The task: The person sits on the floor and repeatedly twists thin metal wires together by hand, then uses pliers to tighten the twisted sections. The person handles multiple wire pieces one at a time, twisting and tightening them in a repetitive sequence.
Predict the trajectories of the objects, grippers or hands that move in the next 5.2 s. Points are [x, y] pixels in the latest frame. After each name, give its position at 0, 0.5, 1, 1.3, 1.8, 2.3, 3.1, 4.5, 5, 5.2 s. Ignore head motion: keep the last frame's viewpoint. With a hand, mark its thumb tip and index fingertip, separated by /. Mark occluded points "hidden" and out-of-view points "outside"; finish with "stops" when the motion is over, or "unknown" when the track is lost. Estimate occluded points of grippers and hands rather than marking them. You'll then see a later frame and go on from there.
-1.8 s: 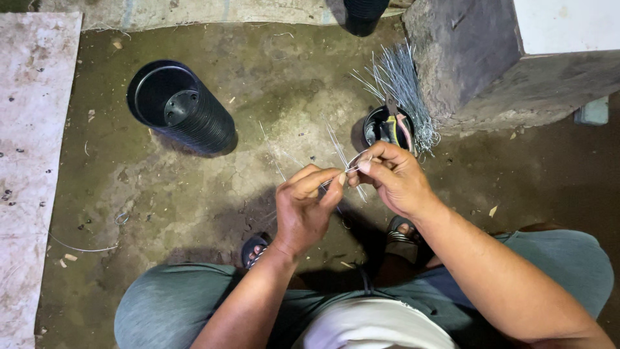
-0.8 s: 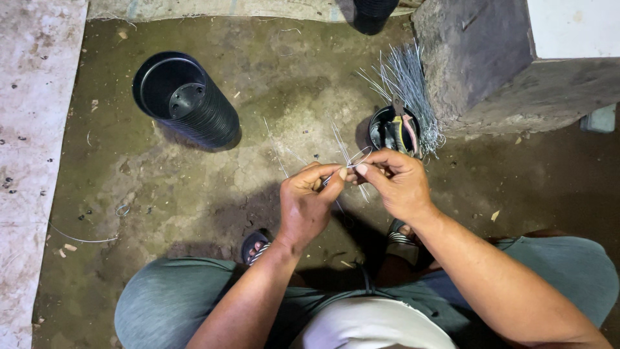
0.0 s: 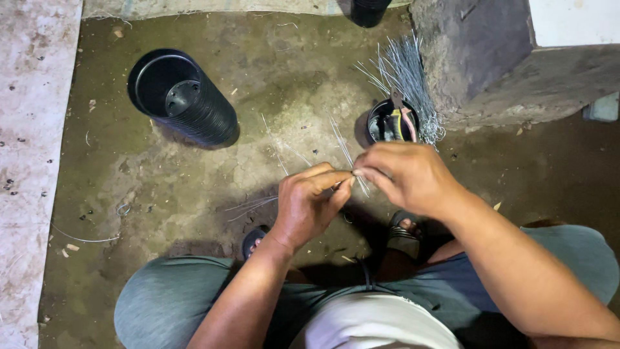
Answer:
twisted wire bundle with hook: [353, 174] [365, 190] [351, 170] [352, 166] [353, 175] [362, 185] [359, 182] [356, 188] [367, 196] [368, 200]
left hand: [350, 184]/[351, 175] [356, 201]/[361, 191] [343, 173]/[345, 164] [344, 173]/[347, 163] [348, 181]/[349, 177] [354, 197]/[357, 188] [350, 191]/[356, 178] [350, 196]/[356, 188] [359, 203]/[362, 196] [360, 208]/[364, 200]
right hand: [365, 175]/[362, 165] [371, 181]/[371, 188] [360, 178]/[354, 176] [361, 178]/[360, 171] [363, 182]/[366, 175] [370, 181]/[368, 182] [368, 182]/[362, 188] [363, 183]/[363, 180] [372, 188]/[373, 195] [371, 193]/[374, 199]

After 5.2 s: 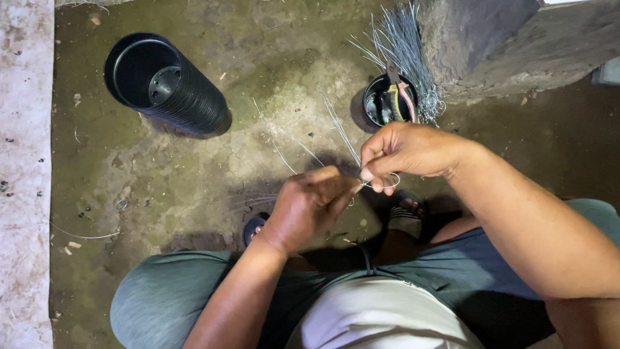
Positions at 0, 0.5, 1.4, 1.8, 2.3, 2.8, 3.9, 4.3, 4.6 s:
twisted wire bundle with hook: [363, 183] [358, 190] [351, 164] [345, 161] [348, 171] [354, 174] [280, 188] [276, 184] [265, 201]
left hand: [354, 192]/[358, 184] [355, 196]/[359, 192] [341, 173]/[346, 164] [335, 170]/[339, 162] [343, 177]/[344, 171] [347, 182]/[348, 177] [346, 204]/[357, 191] [348, 187]/[353, 175] [342, 177]/[348, 172]
right hand: [367, 175]/[370, 182] [370, 185]/[365, 183] [363, 166]/[359, 171] [360, 183]/[365, 187] [360, 175]/[358, 163] [365, 172]/[368, 174] [367, 174]/[371, 185] [365, 173]/[366, 172] [366, 173]/[369, 163]

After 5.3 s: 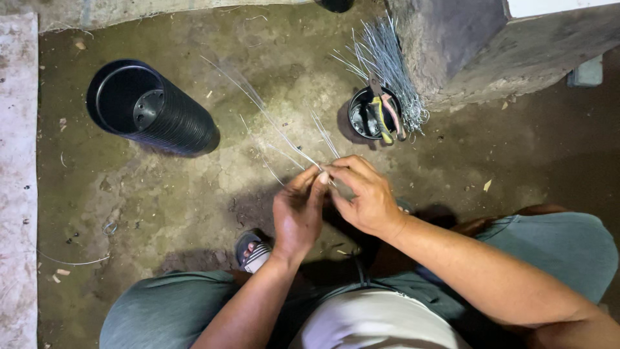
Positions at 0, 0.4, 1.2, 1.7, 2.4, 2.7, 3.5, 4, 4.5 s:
twisted wire bundle with hook: [286, 139] [280, 112] [326, 113] [316, 109] [302, 99] [301, 90] [299, 114] [291, 125] [284, 147]
pliers with yellow and pink handles: [381, 103] [381, 103] [381, 103] [381, 103] [388, 113] [372, 99] [322, 188] stops
left hand: [325, 181]/[326, 168] [319, 178]/[321, 163] [324, 190]/[335, 172] [316, 177]/[319, 175] [303, 173]/[304, 165] [272, 170]/[267, 160] [253, 182]/[243, 165] [259, 178]/[247, 161] [265, 183]/[258, 158]
right hand: [332, 188]/[326, 166] [335, 187]/[323, 165] [345, 180]/[344, 175] [354, 143]/[362, 133] [388, 136]/[409, 121] [373, 127]/[383, 129] [340, 219]/[329, 204] [341, 222]/[330, 210] [338, 223]/[327, 210]

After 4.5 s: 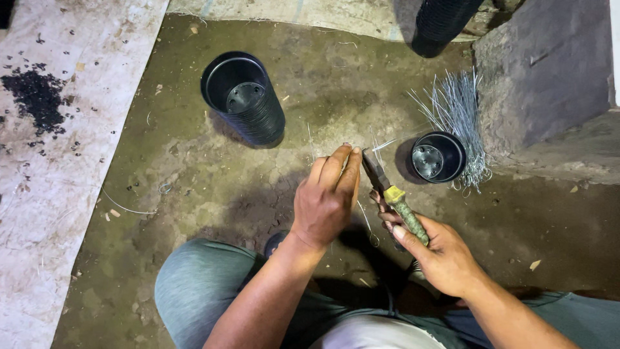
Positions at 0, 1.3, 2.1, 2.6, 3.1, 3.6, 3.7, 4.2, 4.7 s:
twisted wire bundle with hook: [383, 145] [380, 142] [394, 124] [395, 122] [398, 118] [400, 111] [401, 106] [395, 105] [403, 120]
left hand: [351, 173]/[357, 148] [355, 171]/[356, 153] [354, 166]/[355, 155] [354, 166]/[354, 155] [352, 165]/[352, 159] [352, 169]/[352, 163] [353, 168]/[353, 163] [351, 167]/[352, 161] [352, 170]/[354, 171]
right hand: [397, 233]/[387, 218] [397, 229]/[388, 219] [396, 229]/[393, 221] [397, 229]/[387, 218] [395, 230]/[393, 222] [398, 231]/[389, 218] [398, 230]/[392, 217] [397, 229]/[394, 214] [406, 231]/[400, 220]

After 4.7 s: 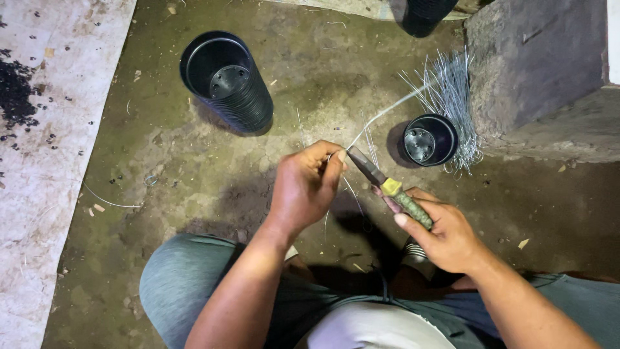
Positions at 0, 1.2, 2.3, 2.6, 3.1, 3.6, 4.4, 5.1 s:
twisted wire bundle with hook: [394, 105] [403, 109] [406, 97] [408, 96] [413, 96] [410, 94] [404, 94] [397, 97]
left hand: [343, 158]/[345, 159] [340, 158]/[349, 166] [347, 159]/[356, 166] [351, 165]/[344, 147] [348, 165]/[346, 147] [347, 162]/[348, 147] [348, 156]/[348, 149] [344, 152]/[352, 154]

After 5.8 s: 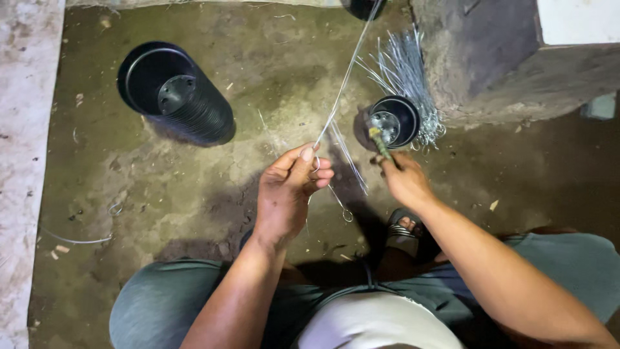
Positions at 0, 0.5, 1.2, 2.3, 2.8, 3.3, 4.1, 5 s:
twisted wire bundle with hook: [342, 89] [392, 102] [349, 88] [368, 93] [357, 95] [441, 68] hidden hidden
pliers with yellow and pink handles: [376, 136] [406, 114] [395, 111] stops
left hand: [307, 153]/[318, 147] [328, 168]/[337, 165] [316, 164]/[316, 152] [320, 168]/[335, 166] [326, 163]/[336, 163] [325, 170]/[316, 151] [292, 143]/[283, 128] [310, 151]/[300, 133]
right hand: [381, 158]/[383, 156] [394, 131]/[409, 108] [353, 151]/[329, 139] [336, 143]/[324, 138] [332, 132]/[324, 128] [435, 96]/[433, 97] [362, 187]/[371, 182] [353, 211]/[355, 208]

